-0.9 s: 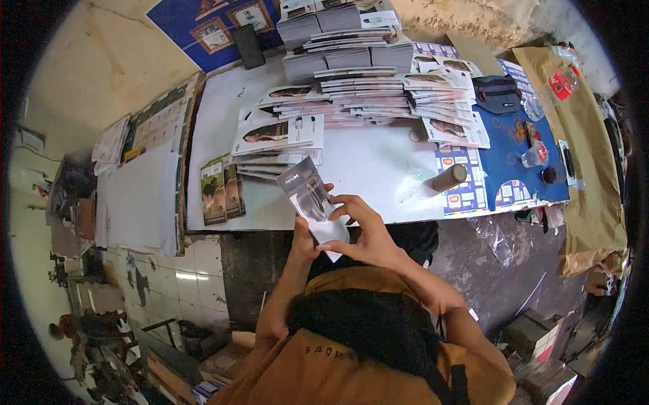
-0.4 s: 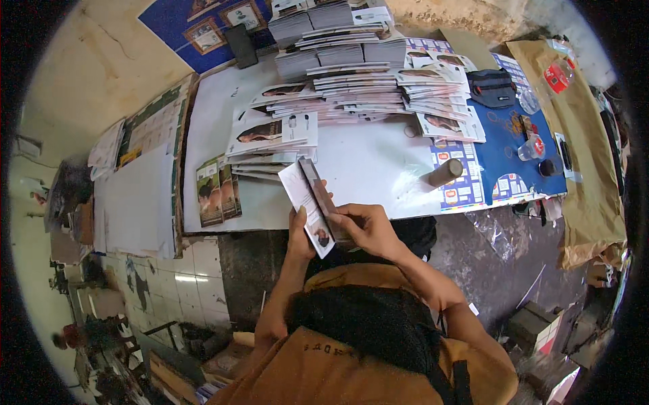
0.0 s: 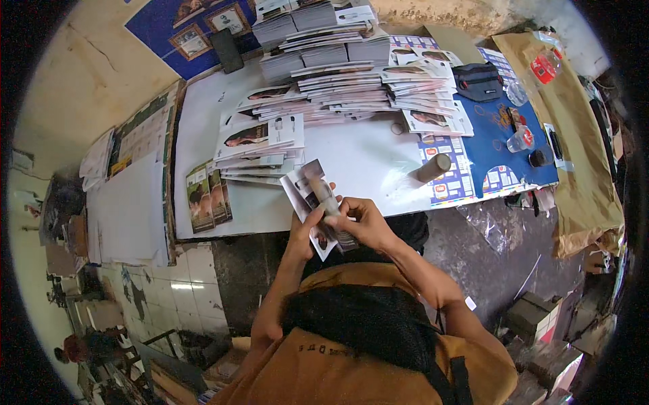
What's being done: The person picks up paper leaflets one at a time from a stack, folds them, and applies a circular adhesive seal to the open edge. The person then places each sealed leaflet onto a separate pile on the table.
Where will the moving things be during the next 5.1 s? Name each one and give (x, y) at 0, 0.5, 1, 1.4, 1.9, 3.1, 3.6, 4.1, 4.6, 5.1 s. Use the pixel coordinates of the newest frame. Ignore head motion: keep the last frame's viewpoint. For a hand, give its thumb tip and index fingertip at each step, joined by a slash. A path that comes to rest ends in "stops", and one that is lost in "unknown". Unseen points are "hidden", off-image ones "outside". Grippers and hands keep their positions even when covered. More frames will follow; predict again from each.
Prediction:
folded printed leaflet: (318, 206) (353, 189) (367, 178) (354, 177) (341, 176) (340, 177) (344, 176) (342, 175) (342, 177) (341, 185)
brown cardboard tube: (432, 168) (432, 168) (432, 168) (432, 168) (432, 168) (432, 168) (432, 168) (364, 190) (364, 165) (431, 159)
left hand: (317, 203)/(320, 182) (321, 220)/(339, 171) (366, 226)/(365, 177) (365, 197)/(363, 178) (324, 189)/(319, 168) (327, 194)/(325, 174) (330, 194)/(328, 175) (329, 195)/(327, 176) (328, 195)/(326, 175) (341, 191)/(352, 160)
right hand: (329, 219)/(336, 225) (375, 169)/(364, 153) (397, 179)/(398, 179) (385, 166)/(384, 165) (349, 185)/(351, 158) unknown

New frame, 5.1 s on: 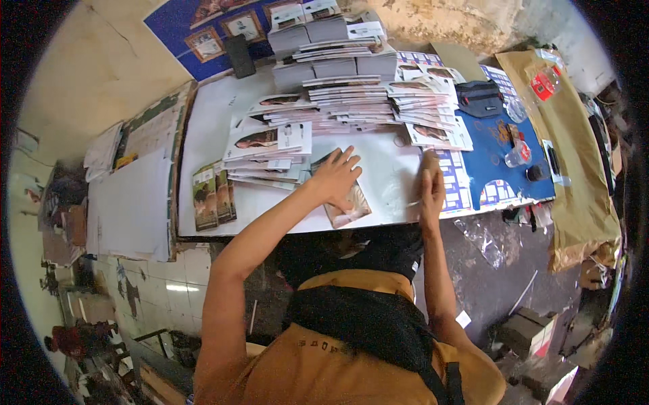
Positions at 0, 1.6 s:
folded printed leaflet: (343, 192) (206, 192)
left hand: (342, 198)/(355, 169) (266, 167)/(264, 153)
right hand: (425, 170)/(428, 161) (428, 174)/(444, 165)

